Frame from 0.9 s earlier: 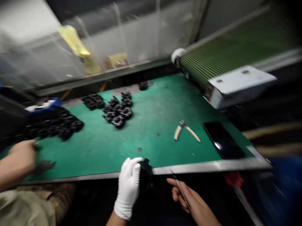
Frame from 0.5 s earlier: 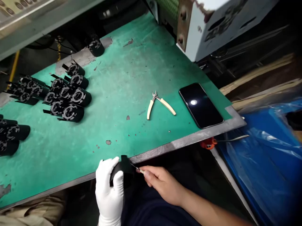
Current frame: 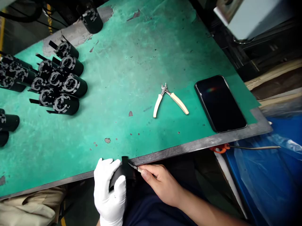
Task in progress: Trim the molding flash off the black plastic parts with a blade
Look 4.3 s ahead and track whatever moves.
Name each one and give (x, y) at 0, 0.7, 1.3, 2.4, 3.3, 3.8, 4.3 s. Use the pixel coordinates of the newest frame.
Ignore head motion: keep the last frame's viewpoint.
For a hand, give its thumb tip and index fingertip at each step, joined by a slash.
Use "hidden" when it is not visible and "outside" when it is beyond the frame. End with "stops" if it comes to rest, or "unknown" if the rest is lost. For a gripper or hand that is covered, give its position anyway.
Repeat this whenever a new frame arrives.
black cylindrical plastic part: (124, 175) (123, 179) (119, 203) (115, 179) stops
slim trimming knife: (138, 168) (143, 178) (140, 179) (130, 174) (131, 172) (130, 171) (128, 172)
left hand: (121, 175)/(118, 165) (121, 175)/(119, 167) outside/(99, 180) (126, 175)/(116, 173) (126, 176)/(116, 174) (125, 178)/(119, 179) (124, 180)/(122, 182)
right hand: (141, 171)/(135, 177) (134, 190)/(131, 165) (129, 184)/(122, 184) (133, 176)/(125, 171) (135, 174)/(133, 183) (133, 173)/(128, 178) (132, 174)/(131, 183)

